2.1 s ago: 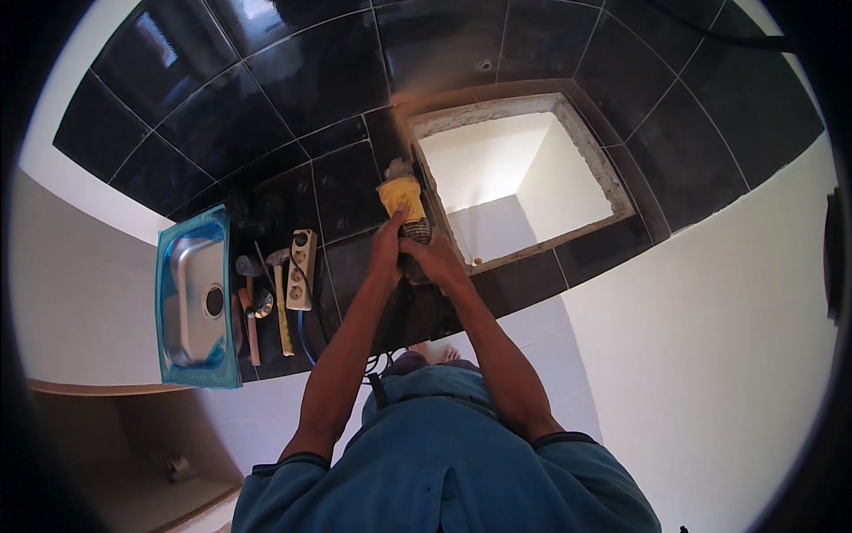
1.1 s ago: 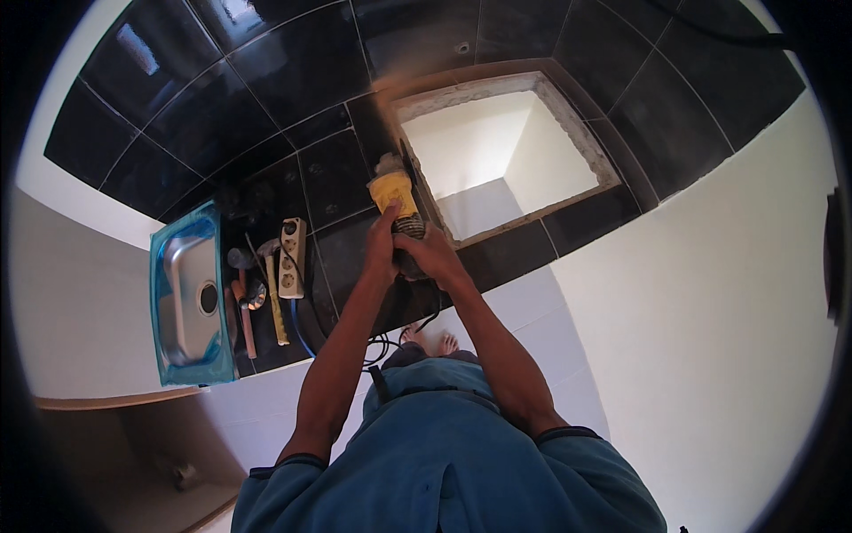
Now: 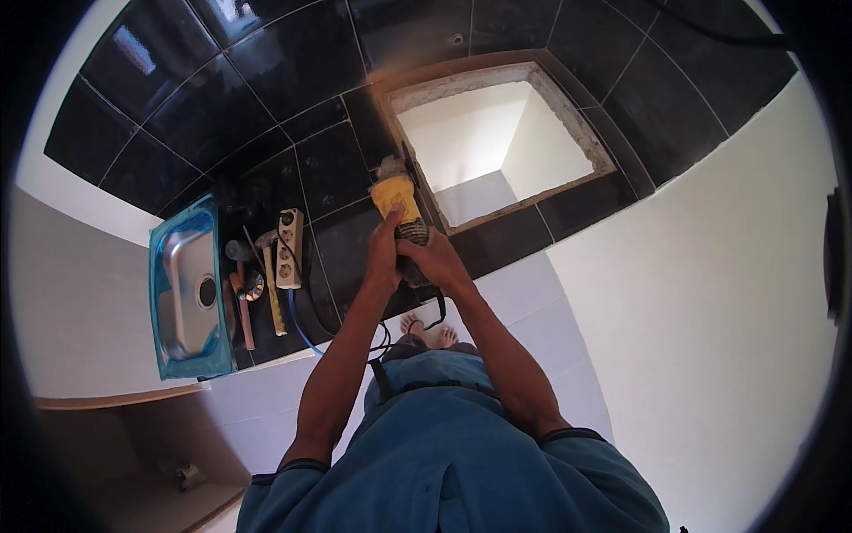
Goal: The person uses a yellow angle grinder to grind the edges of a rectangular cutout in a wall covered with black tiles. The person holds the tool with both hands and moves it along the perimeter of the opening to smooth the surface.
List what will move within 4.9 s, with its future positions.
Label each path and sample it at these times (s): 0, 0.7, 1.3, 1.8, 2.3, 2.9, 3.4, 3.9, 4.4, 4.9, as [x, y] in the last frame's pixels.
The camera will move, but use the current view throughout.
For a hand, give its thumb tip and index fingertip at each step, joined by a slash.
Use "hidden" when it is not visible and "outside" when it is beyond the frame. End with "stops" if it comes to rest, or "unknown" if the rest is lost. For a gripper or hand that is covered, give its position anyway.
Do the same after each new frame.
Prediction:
yellow angle grinder: [397, 204] [400, 213] [403, 220] [406, 230] [412, 237] [413, 245] [416, 248] stops
left hand: [395, 208]/[408, 212] [400, 217]/[413, 221] [402, 227]/[415, 231] [405, 236]/[420, 240] [409, 245]/[422, 248] [412, 252]/[425, 255] [414, 256]/[426, 259] stops
right hand: [401, 245]/[408, 242] [403, 255]/[415, 251] [404, 266]/[422, 260] [410, 276]/[425, 268] [413, 284]/[427, 277] [418, 292]/[428, 284] [419, 295]/[429, 286] stops

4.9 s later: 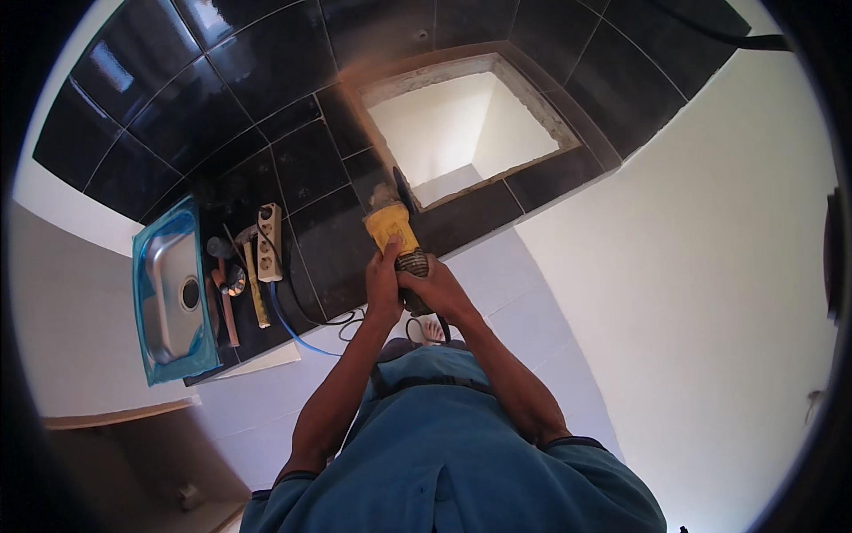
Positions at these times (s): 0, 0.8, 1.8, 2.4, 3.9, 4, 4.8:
yellow angle grinder: [391, 232] [440, 203] [546, 213] [463, 162] [489, 204] stops
left hand: [392, 239]/[404, 241] [446, 216]/[435, 218] [341, 135]/[328, 122] [459, 210]/[458, 215] [499, 186]/[486, 209] stops
right hand: [399, 277]/[409, 270] [438, 259]/[445, 239] [521, 249]/[521, 249] [481, 207]/[483, 191] [533, 199]/[502, 194] [533, 200]/[502, 195] [531, 202]/[496, 199]

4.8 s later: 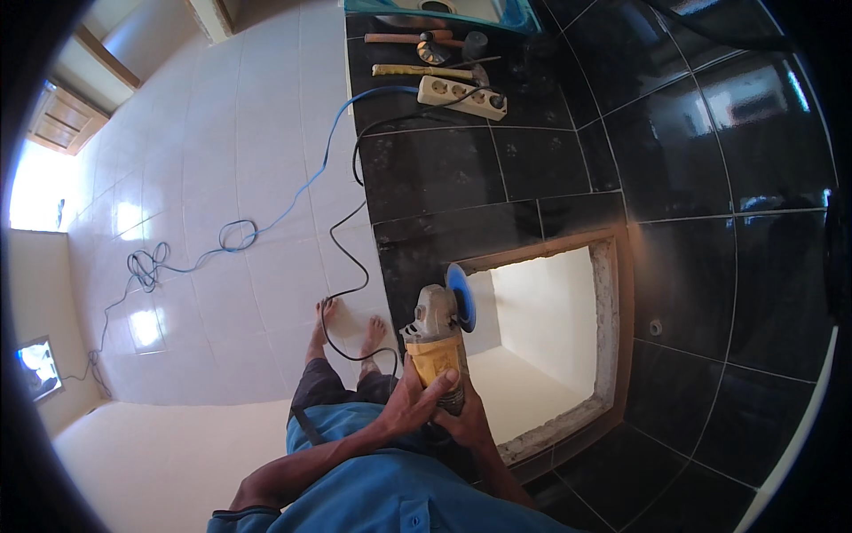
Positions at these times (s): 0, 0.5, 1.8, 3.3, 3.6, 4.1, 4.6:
yellow angle grinder: [438, 354] [437, 351] [436, 349] [525, 347] [620, 330] [604, 306] [592, 305]
left hand: [453, 374]/[438, 350] [451, 371]/[434, 349] [451, 367]/[434, 347] [543, 382]/[512, 346] [638, 353]/[620, 328] [627, 315]/[613, 305] [613, 310]/[602, 304]
right hand: [428, 410]/[445, 371] [426, 408]/[443, 370] [425, 406]/[444, 367] [493, 411]/[519, 369] [589, 384]/[599, 355] [595, 354]/[605, 323] [585, 350]/[593, 319]

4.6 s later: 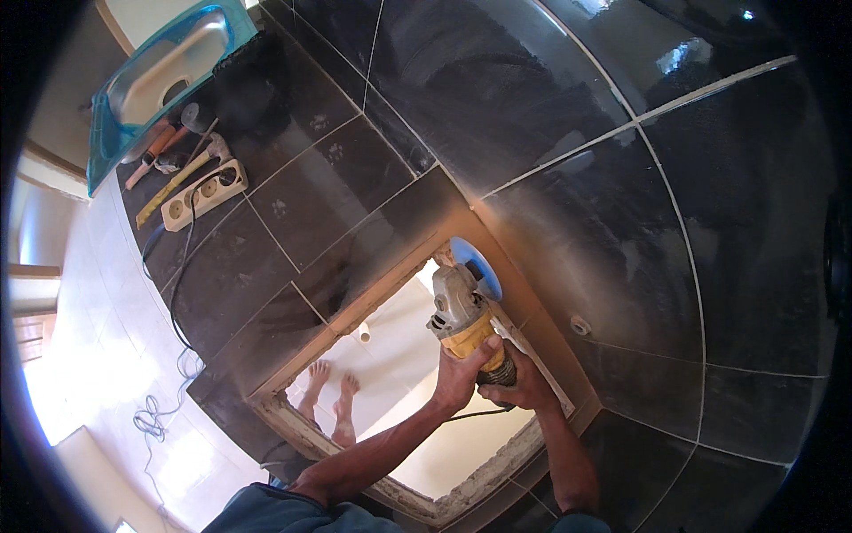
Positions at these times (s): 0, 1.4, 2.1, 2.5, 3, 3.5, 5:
yellow angle grinder: [469, 333] [473, 319] [473, 317] [470, 315] [469, 313] [468, 312] [438, 424]
left hand: [493, 339]/[487, 322] [488, 327]/[487, 311] [489, 324]/[486, 310] [488, 321]/[486, 307] [486, 320]/[486, 305] [485, 319]/[484, 305] [453, 443]/[458, 419]
right hand: [481, 393]/[487, 341] [483, 386]/[487, 342] [481, 384]/[488, 341] [481, 382]/[486, 341] [481, 381]/[487, 339] [479, 380]/[485, 337] [426, 482]/[445, 442]

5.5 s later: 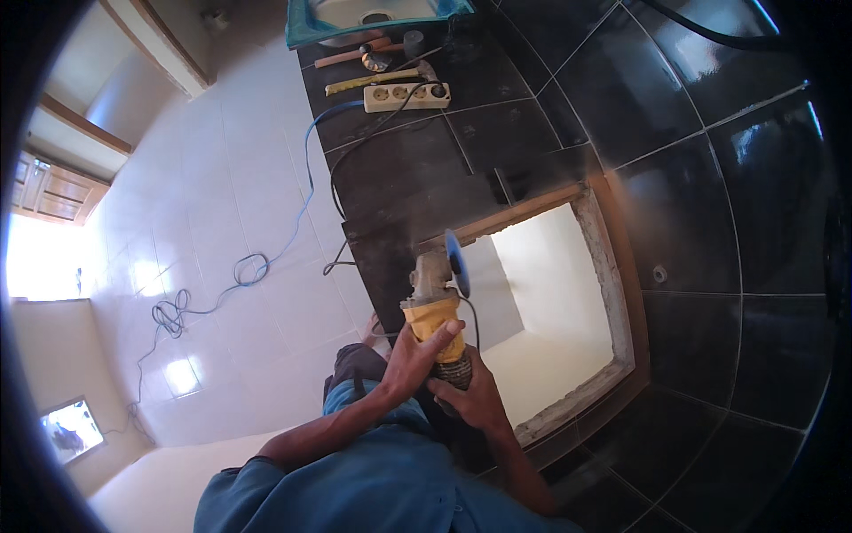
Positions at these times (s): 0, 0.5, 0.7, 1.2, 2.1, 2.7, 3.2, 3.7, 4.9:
yellow angle grinder: [434, 320] [408, 326] [411, 328] [412, 328] [412, 326] [412, 325] [413, 325] [411, 324] [475, 312]
left hand: [455, 324]/[453, 318] [422, 332]/[420, 318] [424, 334]/[423, 318] [425, 336]/[425, 320] [426, 330]/[427, 320] [424, 328]/[427, 319] [425, 327]/[428, 319] [425, 327]/[430, 321] [489, 340]/[467, 310]
right hand: [432, 383]/[451, 352] [406, 386]/[426, 352] [409, 386]/[427, 350] [408, 387]/[428, 351] [409, 385]/[429, 346] [408, 382]/[429, 345] [412, 382]/[428, 347] [409, 381]/[425, 350] [451, 387]/[464, 351]

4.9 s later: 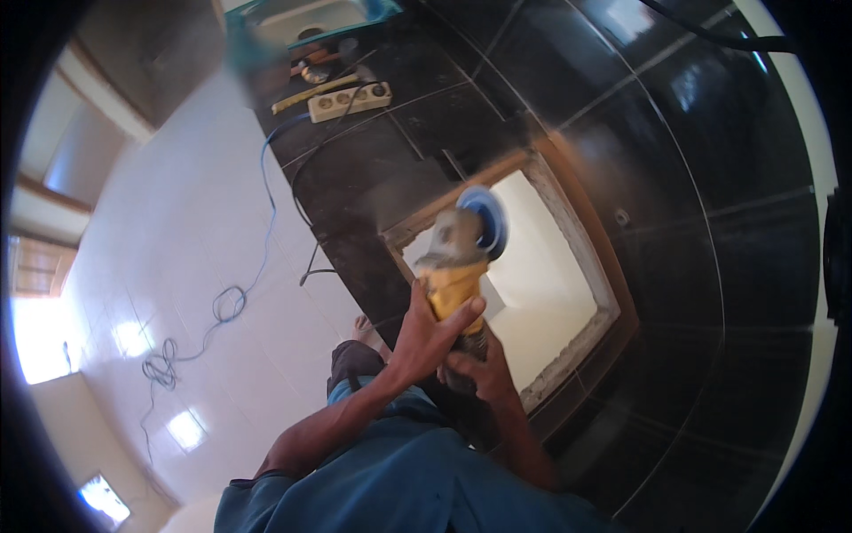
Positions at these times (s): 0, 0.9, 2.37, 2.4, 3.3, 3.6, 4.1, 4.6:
yellow angle grinder: [454, 282] [385, 108] [555, 76] [549, 87] [484, 130] [505, 132] [507, 138] [506, 139]
black power cord: [310, 268] [312, 243] [320, 235] [314, 232] [286, 164] stops
left hand: [473, 303]/[446, 284] [254, 166]/[292, 186] [304, 253]/[303, 258] [299, 248]/[301, 253] [480, 127]/[479, 146] [504, 127]/[500, 146] [508, 134]/[503, 155] [506, 140]/[500, 156]
right hand: [448, 358]/[451, 324] [299, 169]/[327, 155] [480, 64]/[503, 101] [469, 74]/[491, 110] [439, 133]/[465, 157] [457, 136]/[480, 155] [465, 138]/[483, 152] [464, 137]/[481, 150]

